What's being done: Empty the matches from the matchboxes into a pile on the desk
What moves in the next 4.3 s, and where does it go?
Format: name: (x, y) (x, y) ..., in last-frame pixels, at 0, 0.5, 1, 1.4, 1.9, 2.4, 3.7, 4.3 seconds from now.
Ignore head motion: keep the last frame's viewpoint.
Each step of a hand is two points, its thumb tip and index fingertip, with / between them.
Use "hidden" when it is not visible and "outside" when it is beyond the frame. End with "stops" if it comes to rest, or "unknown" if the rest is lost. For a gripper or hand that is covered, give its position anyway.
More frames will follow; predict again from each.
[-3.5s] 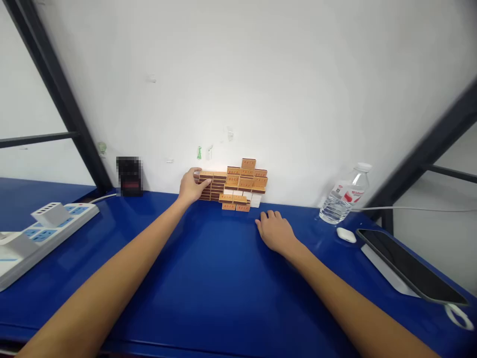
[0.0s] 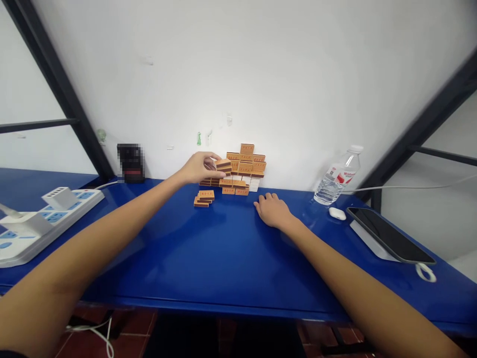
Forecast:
orange matchbox: (223, 162) (233, 197) (231, 199) (234, 207) (233, 209) (247, 203) (258, 211) (256, 216)
orange matchbox: (224, 167) (233, 203) (231, 205) (233, 212) (236, 214) (240, 211) (243, 208) (241, 213)
orange matchbox: (224, 172) (232, 208) (229, 209) (231, 215) (235, 219) (235, 218) (235, 218) (236, 222)
orange matchbox: (206, 194) (206, 194) (206, 195) (217, 204) (216, 207) (202, 198) (194, 207) hidden
orange matchbox: (204, 200) (205, 200) (207, 200) (216, 208) (216, 213) (202, 204) (203, 205) (209, 223)
orange matchbox: (201, 204) (202, 204) (204, 205) (216, 212) (216, 220) (217, 215) (217, 215) (219, 227)
left hand: (225, 178)/(222, 164) (234, 212)/(234, 190) (208, 213)/(208, 197) (223, 220)/(219, 211) (228, 223)/(224, 215) (214, 207)/(210, 204) (209, 224)/(212, 204) (222, 243)/(223, 222)
right hand: (255, 202)/(261, 202) (256, 203)/(261, 203) (230, 213)/(227, 190) (232, 218)/(228, 207) (231, 218)/(230, 212) (246, 207)/(243, 204) (248, 222)/(243, 203) (250, 224)/(241, 208)

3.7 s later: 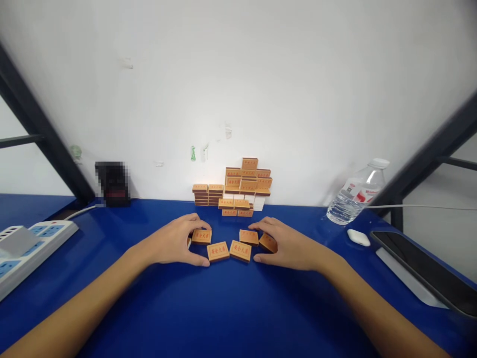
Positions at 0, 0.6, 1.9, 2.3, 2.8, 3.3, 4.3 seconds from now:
orange matchbox: (268, 242) (267, 251) (240, 224) (242, 227) (245, 216) (256, 217) (270, 204)
orange matchbox: (189, 242) hidden (172, 249) stops
orange matchbox: (201, 236) (208, 265) (204, 267) stops
orange matchbox: (218, 252) (222, 270) stops
left hand: (209, 265)/(211, 231) (227, 298)/(226, 259) (244, 236)/(239, 223) (244, 240)/(240, 218) (236, 229)/(232, 213) (237, 231)/(234, 216) (238, 235)/(235, 220)
right hand: (257, 259)/(249, 229) (260, 262)/(248, 238) (250, 220)/(251, 229) (246, 223)/(251, 230) (257, 213)/(263, 225) (261, 214)/(266, 224) (270, 207)/(273, 212)

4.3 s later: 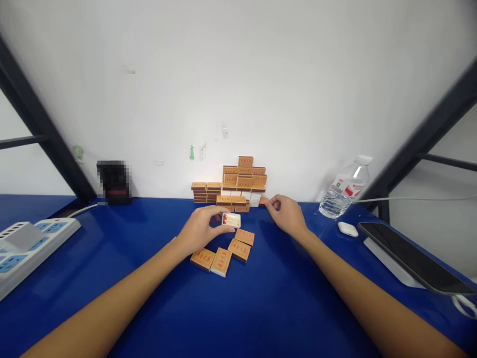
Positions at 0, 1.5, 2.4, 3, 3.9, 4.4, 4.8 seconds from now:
orange matchbox: (244, 237) (244, 237) (244, 237) (239, 229) (238, 224) (247, 217) (274, 197)
white matchbox tray: (232, 220) (232, 217) (283, 220) (281, 226) stops
white matchbox tray: hidden hidden hidden hidden (225, 226) (233, 220) (231, 211)
left hand: (235, 229)/(232, 215) (224, 219)/(229, 215) (228, 226)/(228, 227) (238, 239)/(238, 221) (243, 235)/(240, 214) (238, 229)/(233, 211) (230, 220)/(228, 209)
right hand: (265, 204)/(268, 208) (237, 218)/(239, 215) (282, 214)/(290, 217) (249, 238)/(245, 227) (239, 222)/(241, 230) (248, 212)/(252, 219) (278, 193)/(279, 197)

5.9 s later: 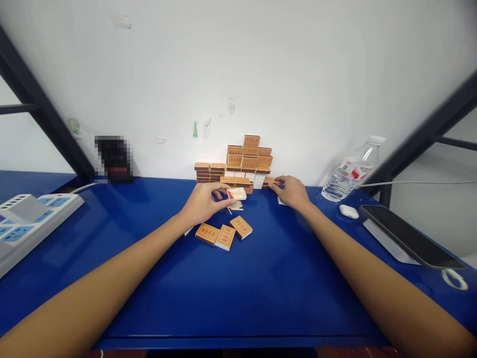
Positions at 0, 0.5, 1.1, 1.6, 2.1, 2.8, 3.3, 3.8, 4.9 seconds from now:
orange matchbox: (241, 227) (241, 227) (241, 227) (241, 227) (241, 227) (241, 227) (241, 227) (241, 227) (244, 204)
white matchbox tray: (282, 201) (282, 201) (282, 201) (282, 201) (282, 201) (282, 201) (289, 203) (307, 202) (309, 202)
white matchbox tray: (237, 194) (234, 192) (235, 193) (236, 193) (240, 191) (285, 197) (290, 196) (309, 196) (311, 197)
left hand: (236, 202)/(233, 193) (233, 199)/(231, 186) (230, 193)/(235, 189) (231, 196)/(235, 192) (231, 192)/(236, 185) (228, 196)/(232, 195) (228, 197)/(232, 197) (227, 196)/(232, 196) (243, 213)/(241, 200)
right hand: (270, 184)/(273, 182) (243, 189)/(246, 201) (239, 192)/(240, 197) (242, 196)/(243, 195) (247, 194)/(246, 192) (287, 196)/(296, 198) (287, 203)/(285, 194) (301, 199)/(303, 191) (251, 216)/(249, 206)

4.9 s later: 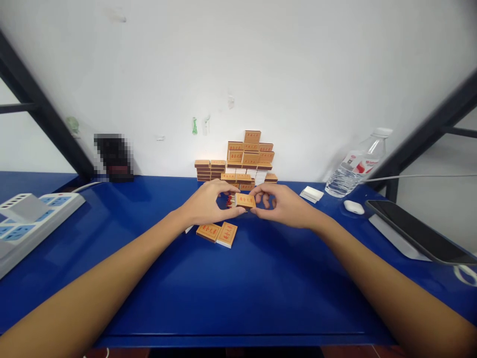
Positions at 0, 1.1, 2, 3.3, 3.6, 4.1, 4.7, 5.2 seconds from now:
orange matchbox: (245, 201) (303, 170) (272, 173) stops
white matchbox tray: hidden (227, 188) (228, 191) (237, 187) (238, 189) (245, 185) (311, 180) (319, 189)
left hand: (243, 209)/(242, 197) (236, 197)/(229, 186) (236, 199)/(234, 183) (229, 191)/(230, 186) (229, 193)/(231, 188) (232, 186)/(234, 178) (228, 189)/(232, 186) (229, 190)/(231, 189)
right hand: (252, 212)/(250, 203) (304, 169)/(310, 173) (281, 172)/(281, 175) (241, 191)/(242, 192) (245, 192)/(242, 190) (252, 179)/(253, 188) (318, 177)/(325, 187) (307, 181)/(317, 184)

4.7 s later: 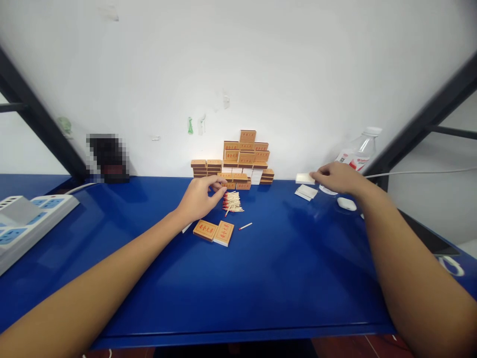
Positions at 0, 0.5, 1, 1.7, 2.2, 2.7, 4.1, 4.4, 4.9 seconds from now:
white matchbox tray: (305, 178) (313, 187) stops
single red-tipped match: (246, 226) (246, 226) (238, 221) hidden hidden hidden hidden hidden hidden
left hand: (224, 189)/(228, 185) (225, 190)/(227, 188) (229, 206)/(224, 201) (223, 209)/(222, 211) (226, 208)/(224, 208) (228, 206)/(226, 207) (232, 207)/(228, 205) stops
right hand: (312, 175)/(319, 185) (301, 180)/(311, 183) (242, 221)/(244, 223) (234, 210)/(238, 209) (240, 209)/(239, 211) (242, 206)/(239, 200) (241, 205)/(243, 204) (238, 206)/(240, 206) (237, 204)/(233, 200)

